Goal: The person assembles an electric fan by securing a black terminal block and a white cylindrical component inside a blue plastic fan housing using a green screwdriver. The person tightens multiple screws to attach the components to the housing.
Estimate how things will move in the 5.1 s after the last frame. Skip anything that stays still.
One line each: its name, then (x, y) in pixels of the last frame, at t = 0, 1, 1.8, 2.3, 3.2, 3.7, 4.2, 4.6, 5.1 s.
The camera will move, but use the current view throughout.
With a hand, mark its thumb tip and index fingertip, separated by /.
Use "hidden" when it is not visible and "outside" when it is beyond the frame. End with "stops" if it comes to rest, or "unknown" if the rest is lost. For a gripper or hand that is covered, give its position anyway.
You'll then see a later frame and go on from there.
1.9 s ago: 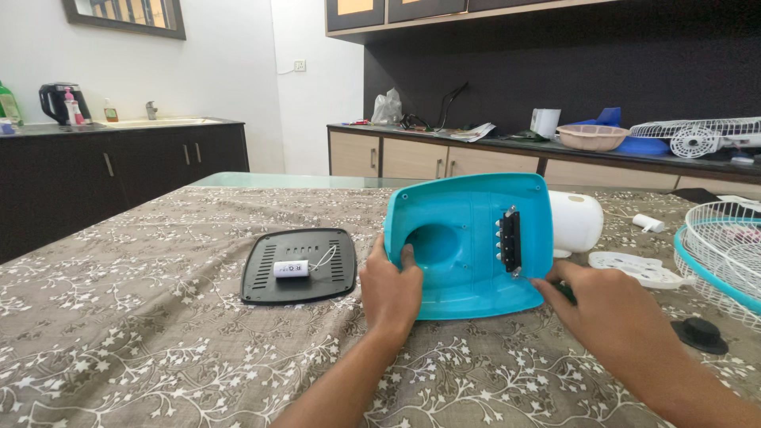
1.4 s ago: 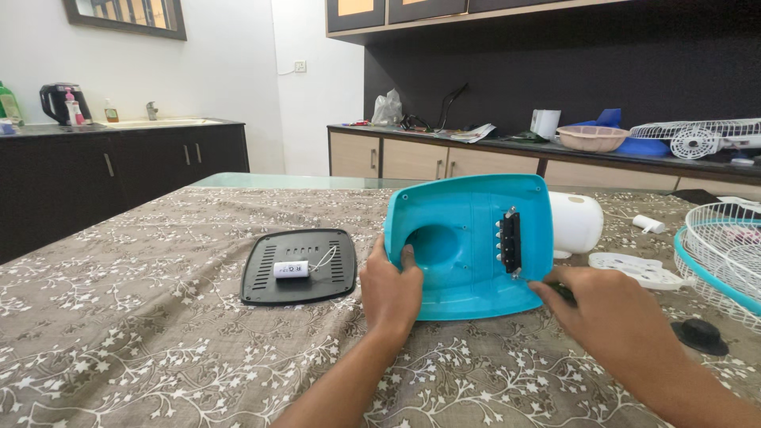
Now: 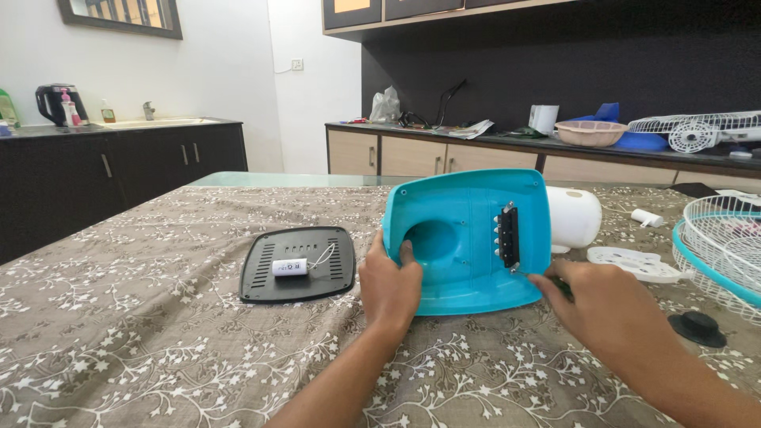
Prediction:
right hand: (532, 283)/(547, 281) (533, 299)/(539, 278) (536, 296)/(543, 277) (533, 279)/(551, 287) (523, 280)/(534, 276) (531, 274)/(542, 274) (533, 285)/(542, 276) stops

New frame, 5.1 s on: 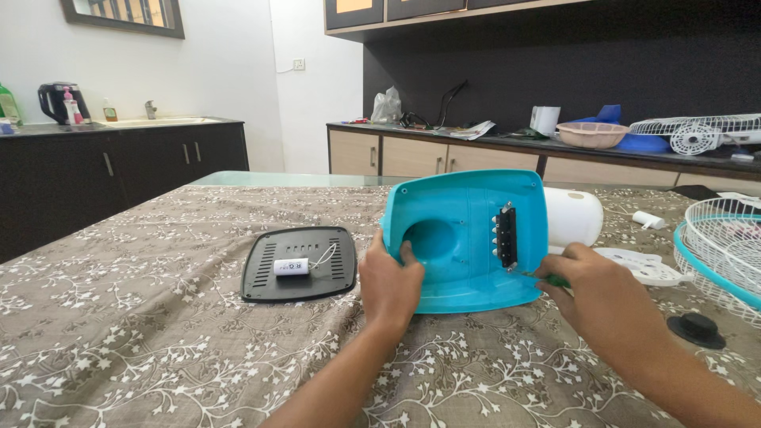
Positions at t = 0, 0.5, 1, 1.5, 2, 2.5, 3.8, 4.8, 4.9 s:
green screwdriver: (552, 278) (545, 280) (553, 285) (556, 230) (523, 232) (518, 230) (518, 255) stops
white cylindrical capacitor with wires: (291, 266) (291, 266) (291, 266) (291, 266) (291, 266) (291, 266) hidden (311, 255) (311, 253)
left hand: (408, 244)/(397, 233) (409, 245)/(403, 239) (407, 244)/(399, 235) (408, 245)/(398, 235) (407, 248)/(400, 239) (407, 249)/(398, 238) (322, 272)/(311, 257) (322, 265)/(314, 244) (321, 263)/(312, 241)
right hand: (532, 288)/(536, 273) (521, 282)/(531, 277) (532, 285)/(544, 284) (520, 250)/(541, 236) (490, 246)/(517, 247) (491, 246)/(512, 239) (489, 255)/(503, 266) stops

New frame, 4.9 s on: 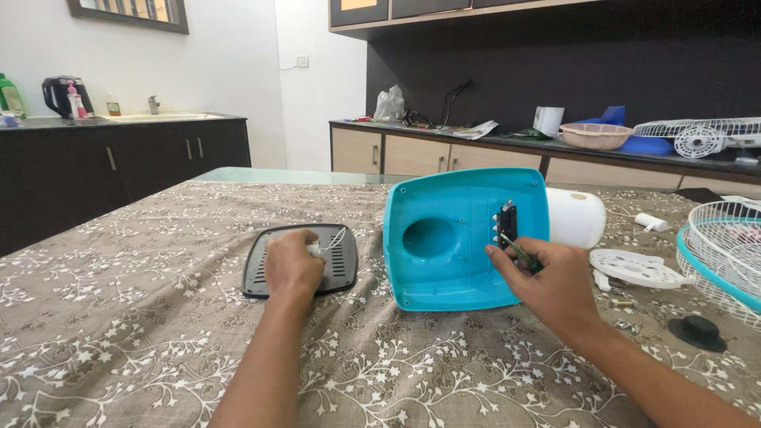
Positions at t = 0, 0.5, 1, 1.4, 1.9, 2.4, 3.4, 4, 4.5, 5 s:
green screwdriver: (521, 253) (521, 254) (522, 255) (522, 254) (522, 254) (522, 257) (520, 280) (525, 276) (525, 274) (533, 267)
white cylindrical capacitor with wires: (313, 250) (256, 231) (300, 249) (299, 249) (291, 247) (305, 252) (450, 247) (444, 246) (447, 250) (432, 229)
left hand: (323, 260)/(314, 238) (283, 234)/(261, 239) (300, 259)/(300, 245) (298, 259)/(294, 258) (296, 255)/(292, 253) (302, 259)/(302, 253) (495, 257)/(484, 265) (482, 246)/(469, 260) (482, 245)/(462, 266) (454, 229)/(433, 206)
right hand: (492, 256)/(505, 264) (492, 254)/(505, 265) (494, 255)/(506, 266) (493, 255)/(504, 265) (492, 255)/(505, 265) (492, 256)/(505, 268) (476, 271)/(482, 245) (482, 263)/(490, 248) (483, 259)/(487, 250) (491, 258)/(491, 247)

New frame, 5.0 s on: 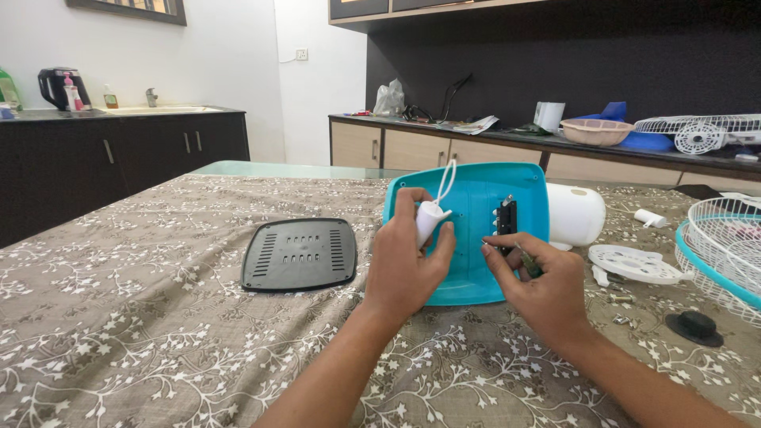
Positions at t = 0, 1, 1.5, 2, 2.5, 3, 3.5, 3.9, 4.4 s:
green screwdriver: (528, 260) (523, 264) (522, 265) (522, 266) (519, 265) (517, 261) (511, 259) (516, 234) (500, 217)
white cylindrical capacitor with wires: (427, 221) (430, 210) (423, 203) (427, 204) (435, 192) (441, 199) (449, 212) (446, 213) (441, 204)
small metal screw: (485, 241) (485, 248) (481, 247) (481, 248) (478, 247) (477, 245) (475, 244) (485, 224) (458, 213)
left hand: (449, 222)/(429, 199) (448, 210)/(432, 191) (440, 209)/(422, 187) (442, 211)/(423, 189) (448, 200)/(435, 178) (452, 203)/(433, 195) (465, 214)/(438, 206) (464, 219)/(435, 208) (451, 215)/(432, 199)
right hand: (487, 251)/(487, 241) (488, 257)/(491, 247) (484, 259)/(487, 251) (485, 258)/(486, 249) (482, 259)/(483, 249) (481, 256)/(481, 249) (478, 254)/(479, 247) (487, 235)/(489, 227) (466, 217)/(467, 215)

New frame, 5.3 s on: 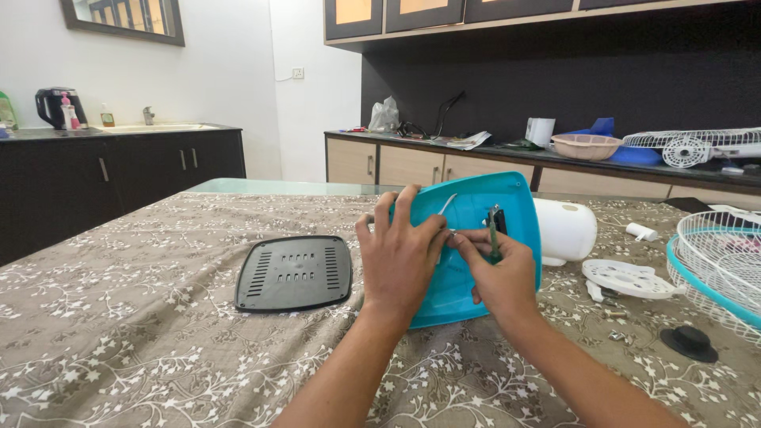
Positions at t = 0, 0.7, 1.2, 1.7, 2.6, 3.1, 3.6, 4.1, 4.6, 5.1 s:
white cylindrical capacitor with wires: (441, 226) (441, 243) (448, 250) (440, 244) (442, 224) (443, 221) stops
left hand: (446, 235)/(438, 225) (451, 252)/(439, 229) (451, 278)/(437, 219) (431, 267)/(444, 223) (420, 239)/(436, 209) (432, 235)/(436, 211) stops
right hand: (458, 240)/(453, 240) (458, 237)/(458, 239) (459, 236)/(459, 234) (460, 236)/(462, 234) (458, 232)/(455, 233) (461, 237)/(456, 236) (456, 235)/(465, 235) (489, 237)/(490, 208) (489, 233)/(488, 222) (483, 237)/(483, 224)

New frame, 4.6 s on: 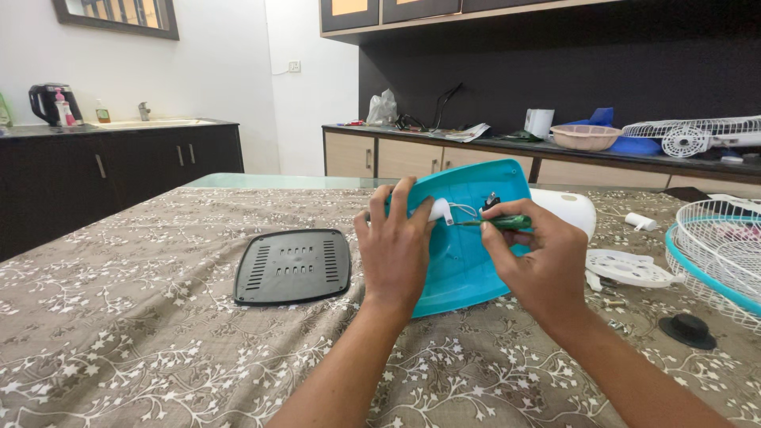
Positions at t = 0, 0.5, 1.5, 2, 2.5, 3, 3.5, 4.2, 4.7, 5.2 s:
green screwdriver: (497, 222) (493, 222) (492, 227) (494, 229) (480, 234) (475, 229) (479, 224) (483, 225) (474, 219) (483, 221)
right hand: (486, 225)/(485, 213) (481, 228)/(481, 216) (469, 225)/(490, 230) (476, 230)/(485, 226) (467, 241)/(483, 232) (472, 228)/(484, 227) (463, 225)/(475, 225) (475, 235)/(474, 221) (464, 220)/(487, 234) (470, 231)/(478, 218)

